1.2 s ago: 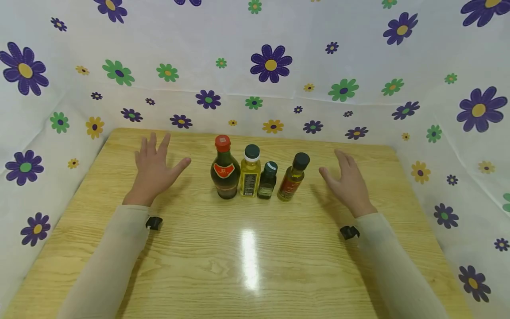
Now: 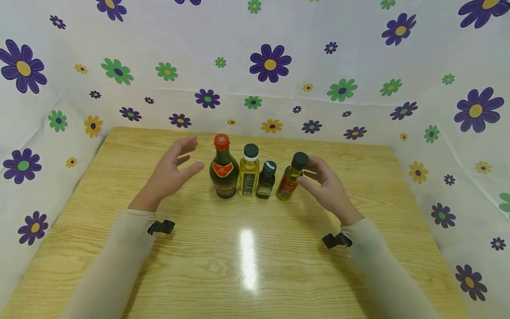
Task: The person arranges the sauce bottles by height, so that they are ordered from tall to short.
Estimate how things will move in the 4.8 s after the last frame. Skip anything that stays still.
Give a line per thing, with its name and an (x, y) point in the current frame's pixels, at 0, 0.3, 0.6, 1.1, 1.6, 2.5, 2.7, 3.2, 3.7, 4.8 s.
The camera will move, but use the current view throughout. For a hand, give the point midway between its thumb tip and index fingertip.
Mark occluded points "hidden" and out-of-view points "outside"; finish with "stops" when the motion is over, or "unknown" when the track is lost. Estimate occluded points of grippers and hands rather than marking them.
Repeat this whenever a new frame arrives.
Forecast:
tall dark green bottle with red cap: (224, 172) (224, 172) (224, 172) (224, 171) (225, 172) (224, 172) (224, 172) (223, 171) (217, 171) (210, 146)
left hand: (203, 151) (212, 156) (221, 160) (228, 165) (228, 165) (230, 167) (230, 167) (228, 167) (223, 166) (216, 142)

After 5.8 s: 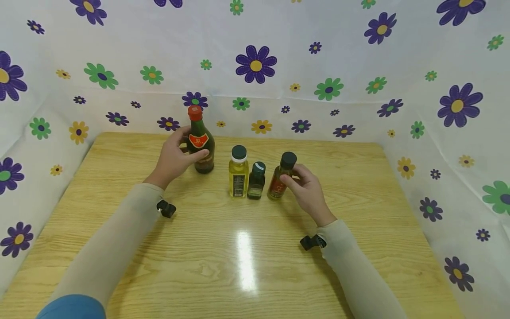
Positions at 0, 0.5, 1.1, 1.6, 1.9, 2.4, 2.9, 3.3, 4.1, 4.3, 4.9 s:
left hand: (206, 140) (209, 139) (209, 138) (207, 138) (206, 138) (205, 139) (202, 138) (196, 136) (238, 161) (242, 160) (245, 164)

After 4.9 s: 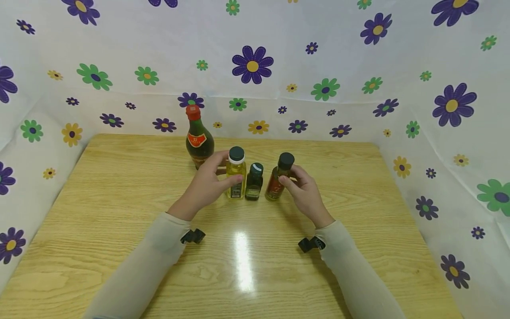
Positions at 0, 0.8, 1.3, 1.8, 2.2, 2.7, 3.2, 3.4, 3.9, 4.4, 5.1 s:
yellow oil bottle with black label: (236, 175) (236, 174) (236, 175) (232, 172) (227, 164) (230, 157) (229, 151) (230, 150) stops
left hand: (243, 165) (241, 165) (241, 166) (236, 162) (230, 152) (234, 144) (232, 137) (234, 136) stops

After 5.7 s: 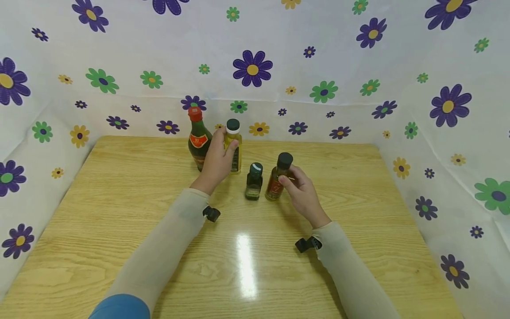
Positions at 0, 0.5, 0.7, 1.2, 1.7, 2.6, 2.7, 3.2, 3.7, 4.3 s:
left hand: (236, 135) (237, 135) (237, 135) (234, 134) (227, 141) (201, 133) stops

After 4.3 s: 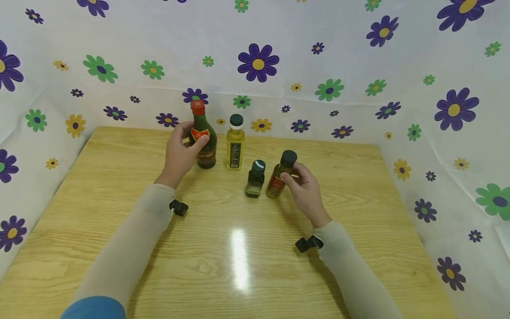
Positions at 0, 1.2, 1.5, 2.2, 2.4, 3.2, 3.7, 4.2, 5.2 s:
black-capped sauce bottle with red label: (280, 175) (270, 150) (265, 149) (261, 146) stops
right hand: (283, 168) (272, 143) (267, 141) (264, 139) (264, 139) (264, 140) (266, 139) (280, 149) (257, 172)

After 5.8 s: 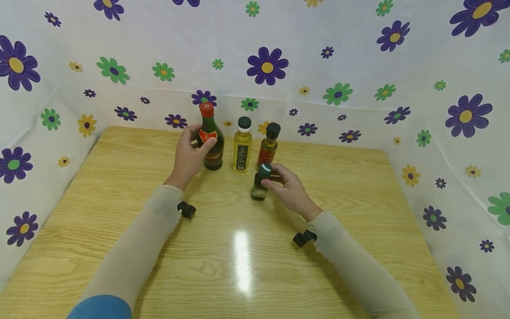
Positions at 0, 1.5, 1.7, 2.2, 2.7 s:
short dark green square bottle: (261, 183) (294, 172) (295, 168) (295, 164) (292, 160)
right hand: (263, 175) (299, 165) (300, 161) (299, 157) (294, 152)

